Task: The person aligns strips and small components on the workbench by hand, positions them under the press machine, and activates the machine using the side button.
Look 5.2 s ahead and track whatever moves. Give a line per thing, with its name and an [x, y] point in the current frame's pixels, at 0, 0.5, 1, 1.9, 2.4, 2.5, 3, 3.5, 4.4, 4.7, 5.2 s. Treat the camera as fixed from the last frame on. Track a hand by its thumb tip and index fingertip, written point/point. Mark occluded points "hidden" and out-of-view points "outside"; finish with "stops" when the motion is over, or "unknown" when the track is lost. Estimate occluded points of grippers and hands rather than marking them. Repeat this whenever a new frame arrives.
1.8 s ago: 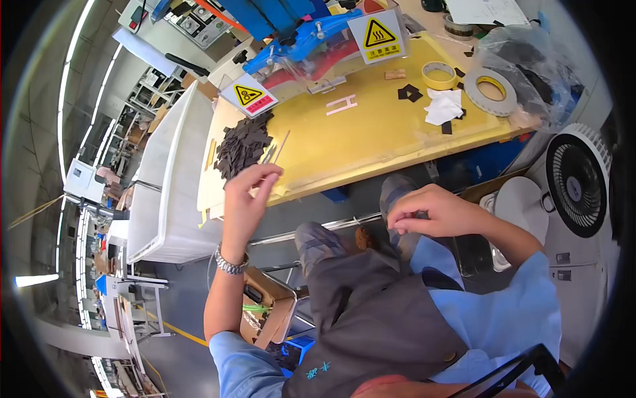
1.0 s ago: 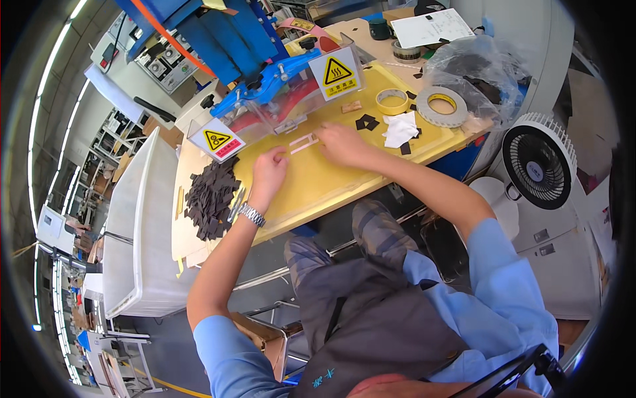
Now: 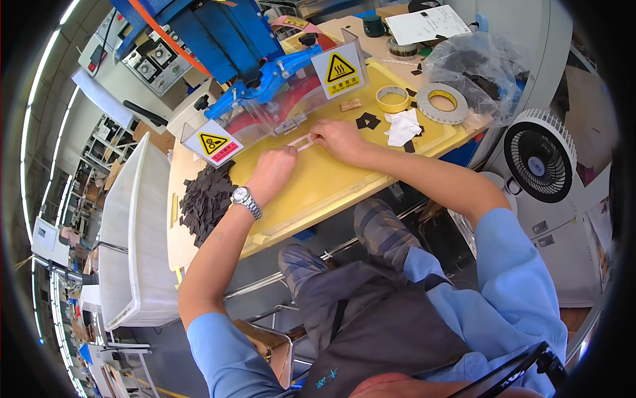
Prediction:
left hand: [288, 161]/[288, 157] [286, 161]/[287, 158] [285, 162]/[287, 157] [283, 163]/[288, 154] [283, 165]/[285, 157] [284, 164]/[286, 156] [289, 151]/[286, 157] [285, 145]/[284, 154] [289, 148]/[289, 154] stops
right hand: [316, 142]/[317, 140] [314, 142]/[316, 139] [315, 142]/[316, 139] [313, 141]/[314, 138] [306, 150]/[301, 148] [306, 150]/[301, 147] [314, 143]/[310, 141] [316, 141]/[315, 140] stops

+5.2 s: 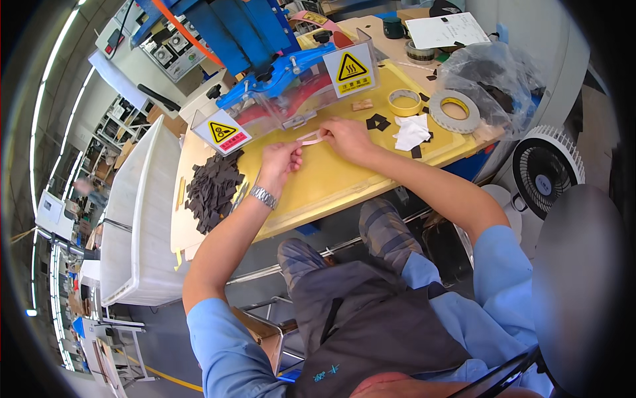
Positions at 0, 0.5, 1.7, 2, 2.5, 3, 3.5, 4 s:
pink strip: [311, 142] [307, 143] [303, 185] [316, 204] [331, 201] [336, 210] [335, 208] [332, 204]
left hand: [299, 141]/[298, 148] [301, 140]/[299, 147] [303, 177]/[301, 183] [315, 188]/[315, 194] [331, 188]/[327, 189] [330, 188]/[323, 190] [331, 185]/[326, 190] [294, 153]/[293, 143]
right hand: [326, 136]/[325, 136] [327, 136]/[327, 136] [330, 176]/[323, 166] [336, 204]/[330, 194] [344, 205]/[337, 190] [344, 210]/[338, 205] [361, 188]/[352, 182] [332, 136]/[327, 130]

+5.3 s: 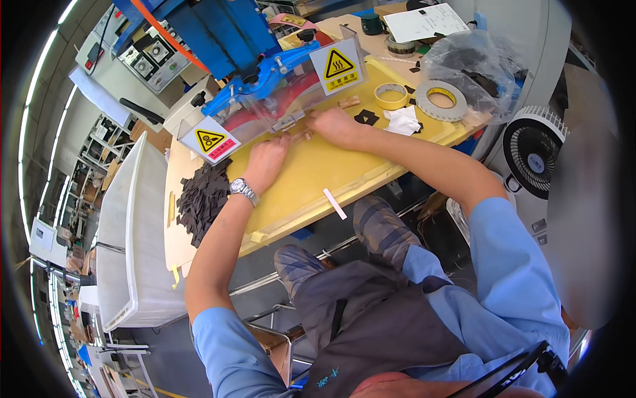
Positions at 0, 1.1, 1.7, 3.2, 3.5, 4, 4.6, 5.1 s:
pink strip: [298, 137] [299, 153] [297, 209] [305, 216] stops
left hand: [280, 149]/[282, 143] [285, 164]/[285, 161] [288, 213]/[293, 203] [286, 167]/[286, 159] [285, 168]/[286, 159] [284, 168]/[286, 160] [273, 184]/[276, 177] [330, 282]/[337, 274]
right hand: [316, 130]/[313, 128] [318, 149]/[316, 145] [319, 233]/[312, 225] [313, 138]/[314, 135] [319, 138]/[315, 137] [317, 141]/[313, 136] [397, 200]/[388, 197] [465, 137]/[454, 133]

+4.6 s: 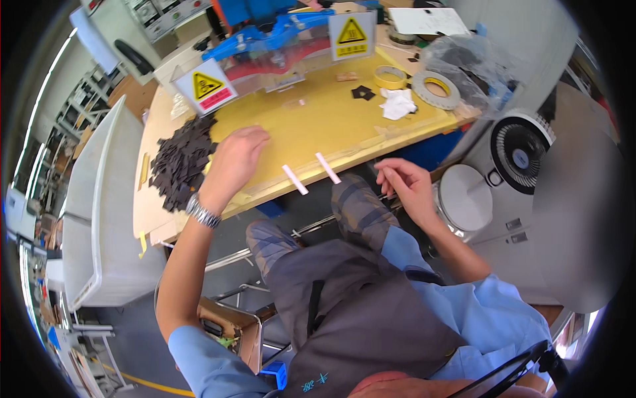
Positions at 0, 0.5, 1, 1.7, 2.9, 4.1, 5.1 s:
left hand: [262, 145]/[264, 139] [313, 254]/[321, 245] [286, 241]/[287, 238] stops
right hand: [386, 173]/[377, 170] [449, 129]/[439, 125] [452, 128]/[444, 123] [450, 126]/[442, 121] [453, 126]/[444, 121] stops

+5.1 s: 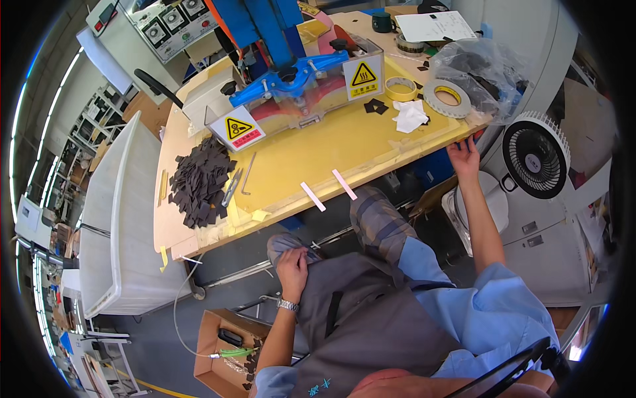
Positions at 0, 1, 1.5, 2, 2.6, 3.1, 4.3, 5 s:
metal hex key: [248, 173] [248, 173] [248, 173] [248, 173] [264, 164] [319, 143] [321, 127] [322, 132]
left hand: [303, 255]/[305, 252] [304, 254]/[306, 251] [295, 263]/[299, 257] [236, 186]/[233, 180] [254, 173]/[249, 174] [319, 148]/[318, 155] [301, 149]/[303, 143] [306, 150]/[309, 128]
right hand: [471, 134]/[459, 129] [471, 135]/[462, 129] [467, 133]/[458, 129] [457, 156]/[445, 154] [375, 178]/[365, 178] [327, 166]/[323, 149] [324, 145]/[319, 134] [327, 140]/[320, 130]

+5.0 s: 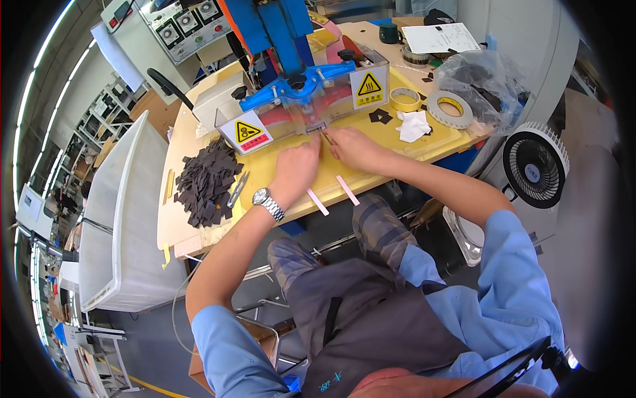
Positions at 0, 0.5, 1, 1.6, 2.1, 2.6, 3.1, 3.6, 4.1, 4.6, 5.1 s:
metal hex key: [328, 139] [328, 140] [328, 142] [325, 142] [320, 141] [316, 142] [315, 141] [318, 136] [325, 137] stops
metal thread snips: [237, 189] [237, 189] [237, 189] [237, 189] [237, 189] [238, 184] [273, 169] [295, 153] [287, 165] [292, 160] [308, 162]
left hand: [312, 156]/[316, 135] [312, 152]/[318, 130] [313, 153]/[317, 136] [312, 153]/[318, 132] [306, 160]/[309, 143] [233, 192]/[229, 195] [271, 167]/[272, 175] [292, 151]/[293, 154] [287, 167]/[284, 160] [294, 173]/[291, 161] [297, 168]/[301, 157]

